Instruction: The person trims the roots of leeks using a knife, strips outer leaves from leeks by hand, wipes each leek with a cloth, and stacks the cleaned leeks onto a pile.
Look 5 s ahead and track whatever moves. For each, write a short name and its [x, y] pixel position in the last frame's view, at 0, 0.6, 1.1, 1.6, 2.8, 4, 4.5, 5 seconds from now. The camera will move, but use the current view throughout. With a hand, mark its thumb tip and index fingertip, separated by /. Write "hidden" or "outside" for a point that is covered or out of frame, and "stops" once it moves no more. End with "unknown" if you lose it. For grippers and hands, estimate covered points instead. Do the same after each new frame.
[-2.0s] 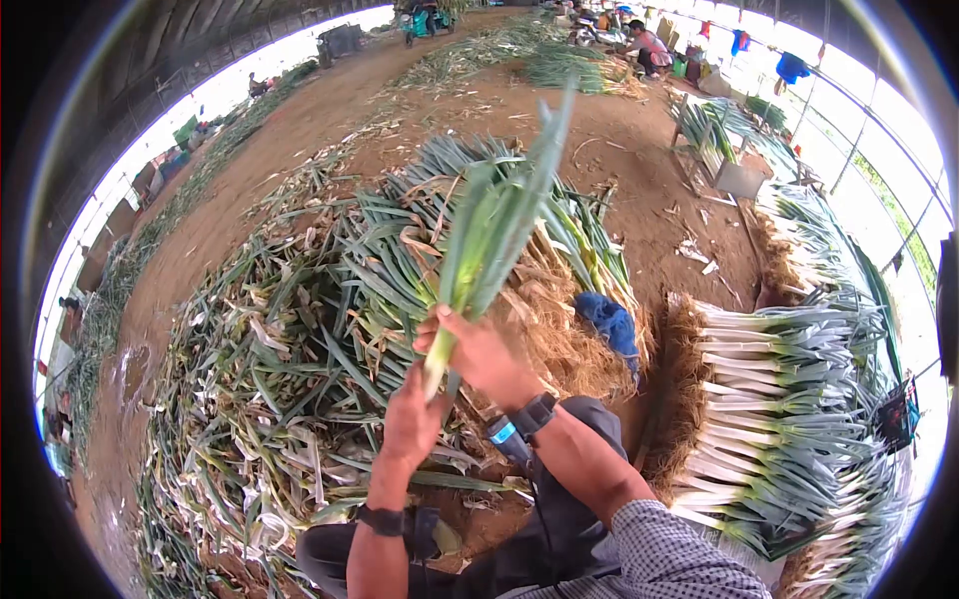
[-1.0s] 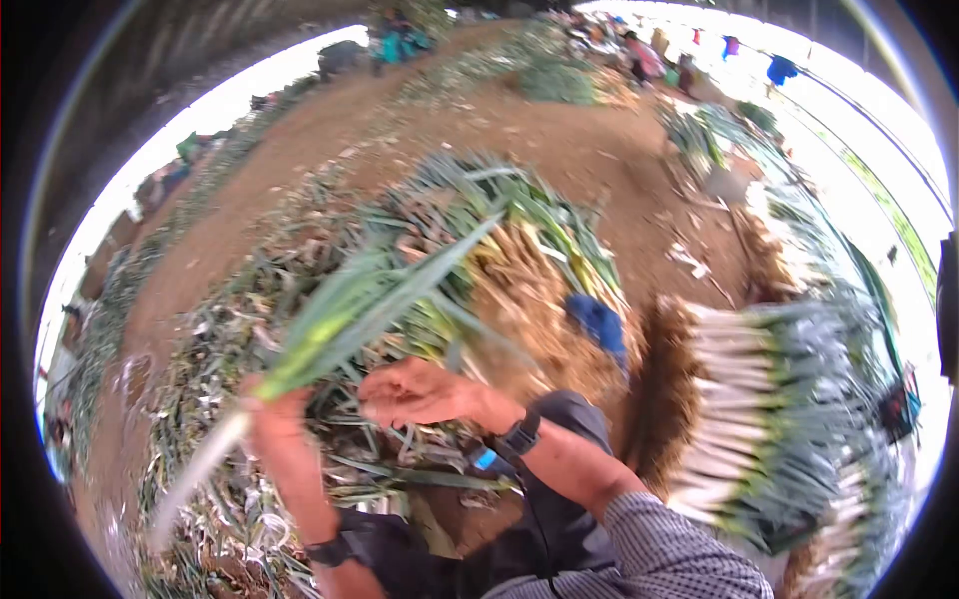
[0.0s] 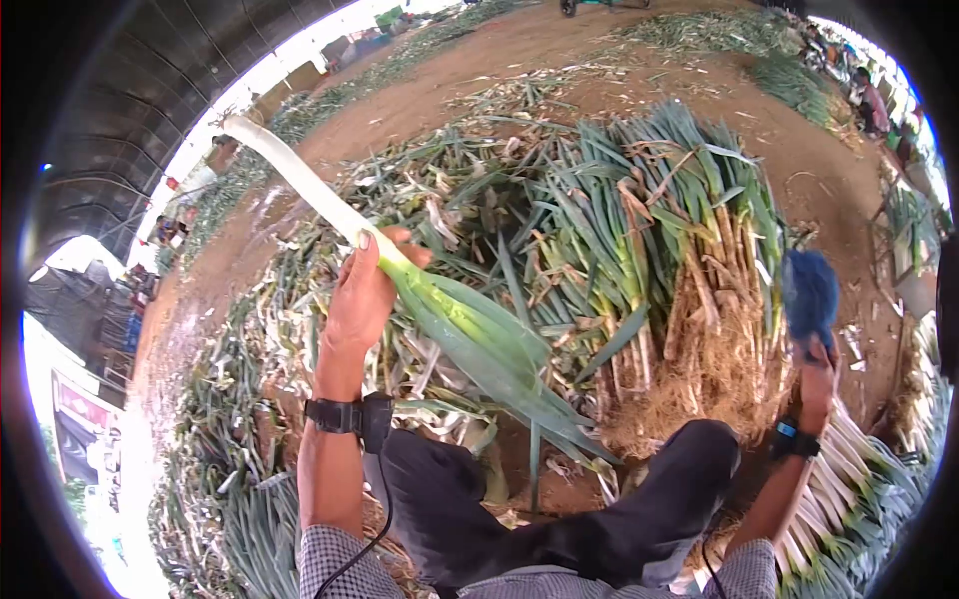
leek with white stalk and green leaves: [396, 265] [416, 326] [399, 311] [354, 337] [389, 324] [428, 322] [420, 358] [433, 352]
blue cloth: [809, 297] [483, 335] [589, 326] [520, 409] [541, 407] [469, 342] [457, 390] [477, 386]
left hand: [363, 234]/[406, 234] [386, 289]/[413, 270] [367, 282]/[402, 259] [324, 309]/[342, 299] [382, 291]/[393, 292] [424, 315]/[440, 321] [428, 357]/[442, 353] [433, 347]/[443, 349]
right hand: [808, 340]/[808, 330] [475, 383]/[468, 357] [592, 348]/[600, 325] [537, 418]/[530, 403] [521, 426]/[526, 403] [468, 354]/[486, 298] [458, 413]/[460, 364] [472, 397]/[491, 353]

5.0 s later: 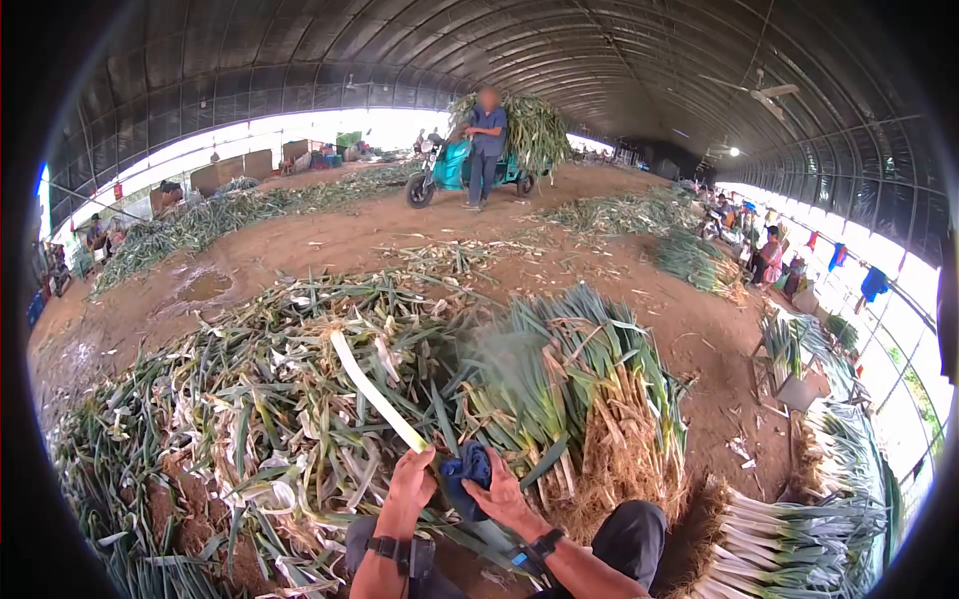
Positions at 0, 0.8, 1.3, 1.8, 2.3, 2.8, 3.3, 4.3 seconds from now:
leek with white stalk and green leaves: [426, 451] [414, 441] [408, 452] [419, 448] [409, 452] [414, 450] [435, 461] [448, 463]
blue cloth: [466, 476] [438, 462] [483, 458] [521, 406] [449, 490] [521, 484] [482, 517] [507, 513]
left hand: [427, 446]/[435, 449] [415, 448]/[425, 429] [409, 445]/[412, 440] [409, 437]/[424, 439] [402, 436]/[414, 439] [409, 439]/[418, 445] [433, 446]/[439, 450] [454, 446]/[454, 452]
right hand: [466, 483]/[484, 449] [440, 491]/[445, 445] [472, 463]/[479, 446] [508, 406]/[522, 396] [465, 494]/[463, 487] [515, 478]/[515, 467] [479, 520]/[473, 513] [502, 501]/[500, 492]

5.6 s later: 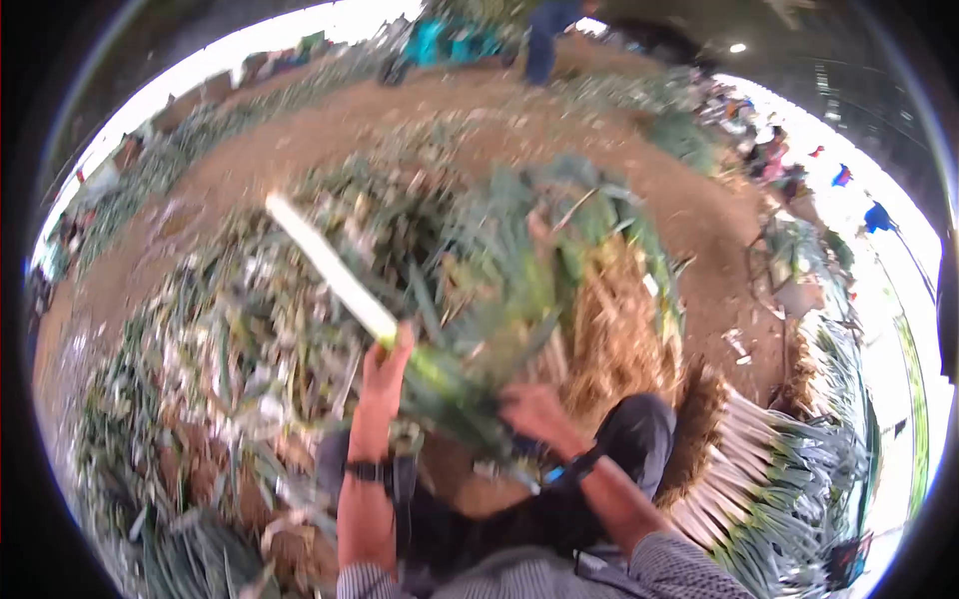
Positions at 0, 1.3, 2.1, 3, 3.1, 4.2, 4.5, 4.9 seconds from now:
leek with white stalk and green leaves: [412, 353] [470, 308] [462, 316] [523, 343] [536, 346] [451, 323] [466, 320] [479, 331]
blue cloth: [512, 422] [452, 336] [588, 312] [565, 309] stops
left hand: [405, 335]/[409, 335] [453, 279]/[492, 280] [469, 266]/[474, 270] [542, 353]/[562, 329] [539, 351]/[558, 333] [375, 283]/[399, 271] [359, 273]/[385, 256] [344, 277]/[371, 265]
right hand: [506, 407]/[502, 395] [495, 337]/[500, 319] [611, 298]/[623, 281] [668, 365]/[674, 346] [638, 386]/[643, 371] [563, 381]/[564, 369] [577, 375]/[579, 366] [594, 378]/[593, 368]

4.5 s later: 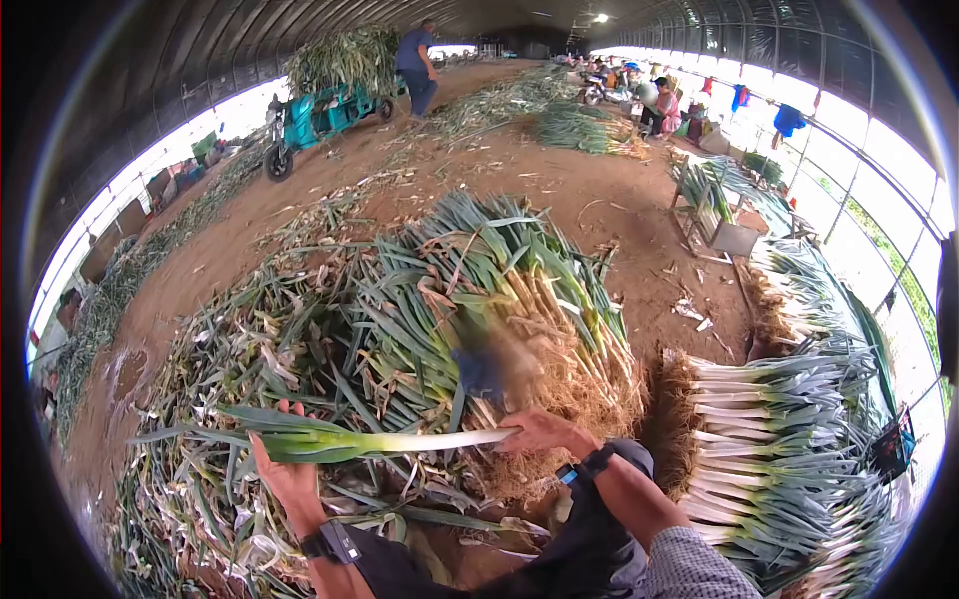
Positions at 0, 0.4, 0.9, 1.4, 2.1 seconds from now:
leek with white stalk and green leaves: [360, 443] [381, 445] [386, 435] [404, 446] [410, 445]
left hand: [250, 434]/[268, 408] [245, 437]/[264, 414] [229, 438]/[249, 412] [244, 445]/[255, 425] [245, 446]/[256, 429]
right hand: [499, 451]/[501, 437] [523, 442]/[521, 430] [539, 426]/[540, 410] stops

